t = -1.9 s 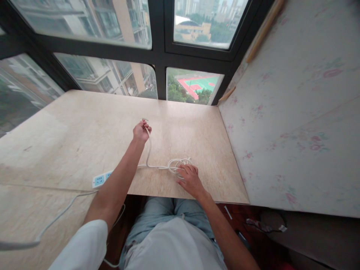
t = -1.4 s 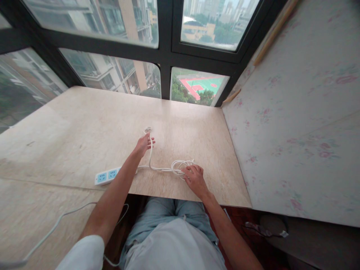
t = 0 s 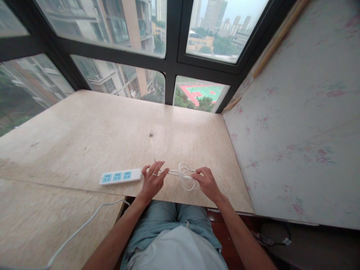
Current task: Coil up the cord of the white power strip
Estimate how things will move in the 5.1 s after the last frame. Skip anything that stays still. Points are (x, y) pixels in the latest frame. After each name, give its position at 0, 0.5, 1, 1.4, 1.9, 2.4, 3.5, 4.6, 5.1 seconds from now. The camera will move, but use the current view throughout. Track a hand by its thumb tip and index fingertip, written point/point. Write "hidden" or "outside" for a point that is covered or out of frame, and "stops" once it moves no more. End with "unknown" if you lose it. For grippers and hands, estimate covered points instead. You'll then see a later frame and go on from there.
white power strip with cord: (120, 177) (119, 177) (121, 177) (126, 176) (123, 177) (125, 176) (123, 178) (123, 177) (128, 178)
left hand: (162, 173)/(169, 171) (164, 169)/(169, 167) (169, 171)/(172, 169) (190, 176)/(187, 180) (191, 177)/(189, 181) (183, 172)/(182, 176) (184, 176)/(180, 174) (179, 176)/(178, 179) (182, 183)/(184, 195)
right hand: (194, 177)/(190, 177) (220, 170)/(218, 169) (218, 177)/(217, 176) (202, 176)/(199, 171) (198, 175)/(198, 176) (238, 169)/(234, 172) (210, 171)/(208, 174) (218, 161)/(218, 159) (190, 187)/(188, 176)

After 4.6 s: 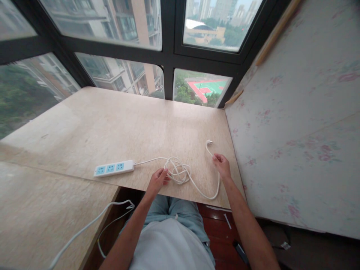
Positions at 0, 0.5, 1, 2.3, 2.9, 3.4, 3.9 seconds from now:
white power strip with cord: (114, 168) (116, 168) (124, 170) (142, 167) (141, 168) (121, 169) (109, 167)
left hand: (169, 170)/(169, 173) (171, 177)/(173, 189) (163, 182)/(167, 178) (151, 182)/(148, 177) (167, 166)/(169, 158) (146, 154)/(148, 153) (134, 145)/(135, 144)
right hand: (213, 157)/(214, 155) (179, 181)/(178, 171) (186, 170)/(183, 168) (200, 161)/(199, 162) (211, 171)/(204, 166) (227, 168)/(221, 162) (221, 160)/(216, 153)

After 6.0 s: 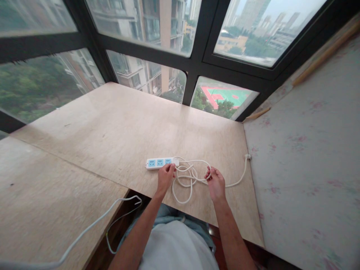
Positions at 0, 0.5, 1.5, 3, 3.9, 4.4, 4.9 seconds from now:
white power strip with cord: (162, 163) (162, 163) (212, 157) (230, 136) (231, 132) (214, 133) (207, 136)
left hand: (175, 164)/(176, 168) (176, 164)/(178, 169) (170, 163)/(171, 166) (176, 184)/(177, 189) (151, 169)/(152, 172) stops
right hand: (210, 169)/(208, 169) (192, 162)/(187, 158) (248, 158)/(244, 161) (239, 131)/(238, 135) (241, 127)/(243, 129) (200, 131)/(202, 131) (187, 138)/(190, 137)

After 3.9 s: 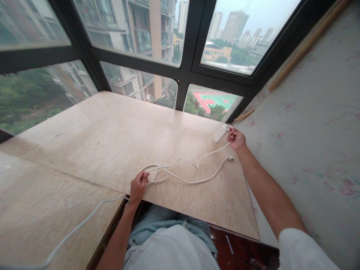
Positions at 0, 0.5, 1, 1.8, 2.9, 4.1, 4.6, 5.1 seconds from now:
white power strip with cord: (220, 133) (205, 135) (200, 137) stops
left hand: (147, 173)/(149, 176) (149, 173)/(150, 177) (148, 173)/(150, 178) (153, 162)/(155, 168) (138, 170)/(137, 169) (162, 173)/(166, 166) (159, 173)/(163, 169) (175, 175)/(175, 172)
right hand: (230, 128)/(231, 129) (193, 134)/(195, 133) (181, 141)/(184, 140) (182, 182)/(182, 175) (225, 174)/(222, 173) (216, 186)/(213, 184) (165, 187)/(163, 181) (187, 179)/(183, 178)

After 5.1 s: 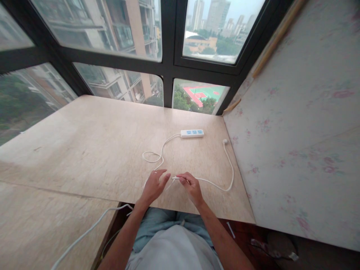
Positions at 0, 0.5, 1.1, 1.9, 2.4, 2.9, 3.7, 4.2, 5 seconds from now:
left hand: (168, 175)/(168, 171) (179, 184)/(179, 187) (168, 188)/(169, 190) (171, 178)/(179, 183) (175, 179)/(177, 176) (172, 176)/(172, 175) (173, 176)/(172, 174) (180, 179)/(180, 178) (176, 175)/(174, 174)
right hand: (180, 178)/(176, 177) (190, 169)/(189, 168) (193, 170)/(192, 169) (186, 199)/(182, 200) (208, 188)/(210, 178) (214, 187)/(212, 187) (204, 194)/(201, 195) (183, 183)/(183, 184) (214, 186)/(205, 178)

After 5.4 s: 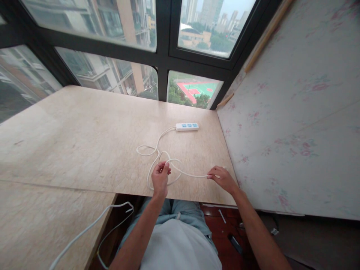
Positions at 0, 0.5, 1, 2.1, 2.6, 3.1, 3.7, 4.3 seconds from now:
left hand: (168, 164)/(167, 164) (177, 164)/(175, 163) (182, 166)/(180, 163) (179, 160)/(174, 159) (182, 162)/(178, 162) (189, 172)/(185, 171) (193, 180)/(196, 177) (179, 166)/(180, 164)
right hand: (208, 175)/(208, 176) (198, 179)/(200, 184) (187, 159)/(186, 159) (186, 180)/(184, 174) (184, 189)/(181, 188) (191, 167)/(189, 168) (190, 170)/(187, 169) (199, 188)/(197, 184)

